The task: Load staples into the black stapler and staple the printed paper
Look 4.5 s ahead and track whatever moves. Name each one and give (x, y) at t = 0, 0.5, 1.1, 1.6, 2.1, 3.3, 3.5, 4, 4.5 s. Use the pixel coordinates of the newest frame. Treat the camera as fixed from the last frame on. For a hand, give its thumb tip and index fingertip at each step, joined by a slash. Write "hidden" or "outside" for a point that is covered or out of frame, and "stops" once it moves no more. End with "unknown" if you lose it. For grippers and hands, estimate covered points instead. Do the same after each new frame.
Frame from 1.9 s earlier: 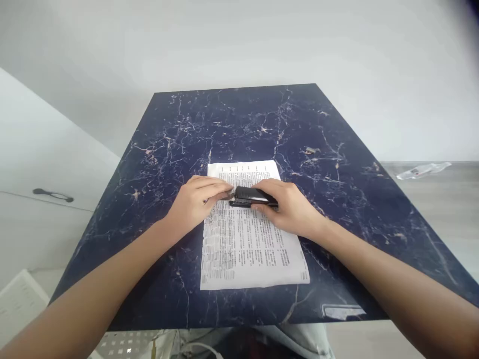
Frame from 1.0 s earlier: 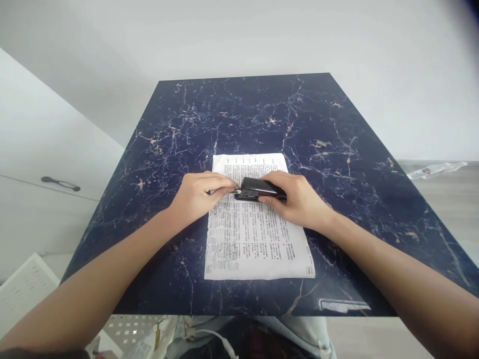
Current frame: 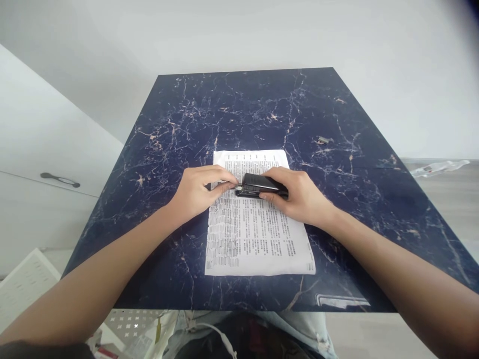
black stapler: (262, 186) (262, 186) (262, 187) (262, 187) (262, 187) (262, 187) (263, 188) (260, 199) (318, 167)
printed paper: (257, 213) (257, 213) (257, 213) (257, 213) (257, 213) (257, 213) (257, 213) (257, 213) (240, 195)
small staple strip: hidden (204, 158) (203, 159) (207, 162) (214, 159) (228, 184) (231, 188) hidden hidden
left hand: (235, 184)/(238, 186) (206, 157)/(211, 153) (205, 157)/(210, 156) (210, 158)/(214, 160) (216, 157)/(214, 162) (230, 190)/(236, 192) (221, 192)/(235, 185) (240, 195)/(242, 180) (249, 214)/(260, 190)
right hand: (265, 193)/(261, 187) (264, 193)/(261, 187) (264, 193)/(260, 187) (265, 192)/(261, 187) (264, 193)/(261, 187) (263, 194)/(260, 187) (264, 194)/(262, 188) (260, 210)/(255, 196) (315, 175)/(317, 171)

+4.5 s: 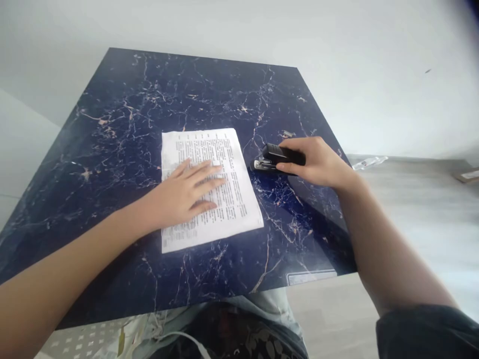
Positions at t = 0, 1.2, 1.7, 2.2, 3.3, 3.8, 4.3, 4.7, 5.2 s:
black stapler: (280, 159) (261, 187) (259, 189) (256, 191) (263, 156) (224, 177) (242, 183) (246, 190) (240, 181)
printed paper: (207, 187) (188, 171) (188, 170) (190, 171) (212, 185) (230, 195) (243, 202) (243, 208) (244, 208)
left hand: (218, 207)/(230, 182) (211, 213)/(243, 204) (213, 212)/(244, 206) (211, 214)/(243, 206) (225, 232)/(243, 219) (233, 244)/(255, 233) (226, 225)/(232, 222) (226, 224)/(229, 224) (224, 231)/(231, 223)
right hand: (278, 166)/(280, 162) (255, 173)/(252, 187) (252, 174)/(252, 190) (250, 179)/(259, 194) (258, 164)/(269, 159) (225, 183)/(228, 180) (239, 192)/(243, 189) (241, 207)/(243, 197) (243, 193)/(231, 179)

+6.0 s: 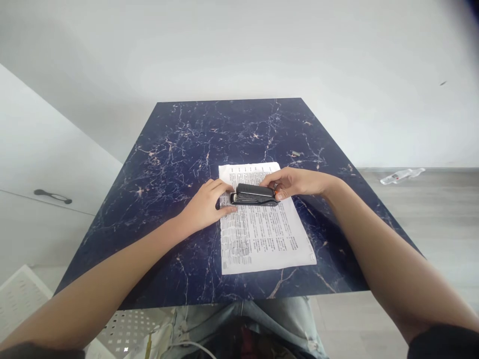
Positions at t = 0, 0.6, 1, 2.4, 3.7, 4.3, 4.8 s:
black stapler: (254, 194) (255, 194) (258, 197) (172, 201) (247, 193) stops
printed paper: (259, 217) (259, 217) (262, 219) (166, 226) (246, 214) (244, 212) (240, 218)
left hand: (235, 209)/(233, 195) (235, 207)/(234, 195) (236, 203)/(233, 191) (70, 151)/(80, 161) (226, 220)/(229, 184) (195, 168)/(221, 172) (198, 165)/(220, 170)
right hand: (275, 202)/(259, 195) (275, 202)/(260, 195) (268, 206)/(263, 200) (154, 187)/(148, 172) (250, 196)/(244, 185) (260, 189)/(253, 185) (244, 204)/(241, 192)

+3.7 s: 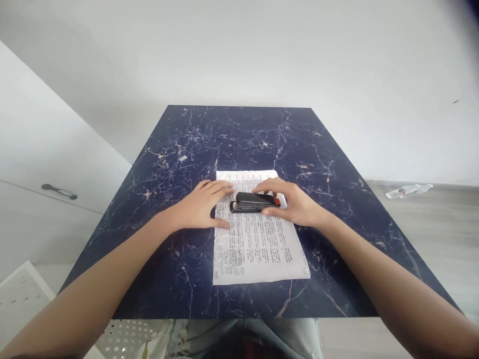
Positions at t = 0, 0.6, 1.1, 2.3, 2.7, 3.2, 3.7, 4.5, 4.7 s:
black stapler: (255, 202) (256, 203) (254, 204) (265, 190) (259, 205) stops
small staple strip: hidden hidden hidden (210, 175) (248, 213) (286, 176) (306, 155) stops
small staple strip: (183, 159) (183, 159) (183, 159) (183, 159) (183, 159) (182, 160) (192, 166) (216, 183) (217, 186)
left hand: (234, 230)/(238, 193) (207, 177)/(231, 180) (211, 174)/(230, 179) (208, 176)/(211, 189) (240, 213)/(236, 222) (184, 162)/(183, 151) (192, 171)/(196, 167) (215, 181)/(221, 179) (227, 199)/(231, 191)
right hand: (261, 208)/(255, 195) (271, 201)/(263, 196) (254, 215)/(251, 203) (261, 199)/(262, 192) (251, 223)/(251, 190) (296, 167)/(298, 170) (303, 164)/(306, 152) (277, 184)/(270, 187) (277, 186)/(269, 188)

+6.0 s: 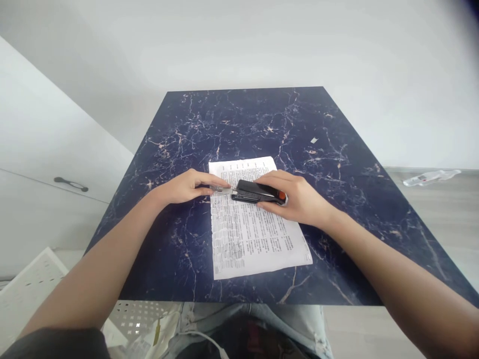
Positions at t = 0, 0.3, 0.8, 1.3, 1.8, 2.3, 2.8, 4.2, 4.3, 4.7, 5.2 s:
black stapler: (259, 193) (254, 195) (264, 185) (303, 161) (301, 177) (294, 199) (286, 199) (280, 201) (280, 201) (276, 203) (288, 194)
printed paper: (252, 217) (250, 219) (250, 221) (243, 216) (230, 192) (226, 188) stops
left hand: (215, 191)/(230, 186) (233, 190)/(243, 184) (230, 177)/(224, 167) (221, 186)/(211, 175) (202, 163)/(204, 154) (197, 162)/(201, 155) (198, 163)/(203, 158) (198, 162)/(201, 158) (196, 163)/(201, 158) (196, 165)/(200, 158) (199, 163)/(204, 161)
right hand: (261, 202)/(256, 187) (255, 200)/(251, 189) (264, 189)/(262, 178) (302, 167)/(302, 156) (301, 181)/(301, 172) (294, 204)/(283, 202) (277, 192)/(284, 203) (272, 194)/(290, 205) (271, 194)/(289, 205) (267, 196)/(280, 205) (287, 181)/(301, 194)

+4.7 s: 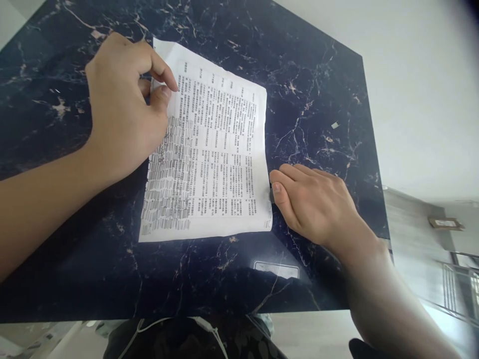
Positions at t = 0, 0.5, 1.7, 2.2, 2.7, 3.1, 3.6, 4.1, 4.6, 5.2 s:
black stapler: (274, 193) (299, 189) (320, 186) (318, 186) (313, 185) (313, 171) (190, 144) (292, 186) (305, 190) (195, 159)
printed paper: (210, 152) (209, 155) (228, 165) (226, 164) (227, 166) (219, 163) (217, 174) (301, 206) (303, 200) (205, 168)
left hand: (165, 99)/(175, 88) (172, 98)/(182, 97) (239, 203)/(267, 175) (236, 227)/(263, 223) (234, 224)/(249, 237) (182, 106)/(188, 91) (176, 104)/(190, 101) (182, 108)/(192, 102) (155, 82)/(179, 90) (6, 25)/outside
right hand: (272, 186)/(279, 198) (309, 172)/(317, 194) (309, 182)/(316, 190) (304, 181)/(316, 192) (308, 194)/(314, 190) (306, 175)/(319, 178) (197, 163)/(205, 161) (283, 196)/(291, 194) (315, 130)/(321, 114) (153, 82)/(182, 59)

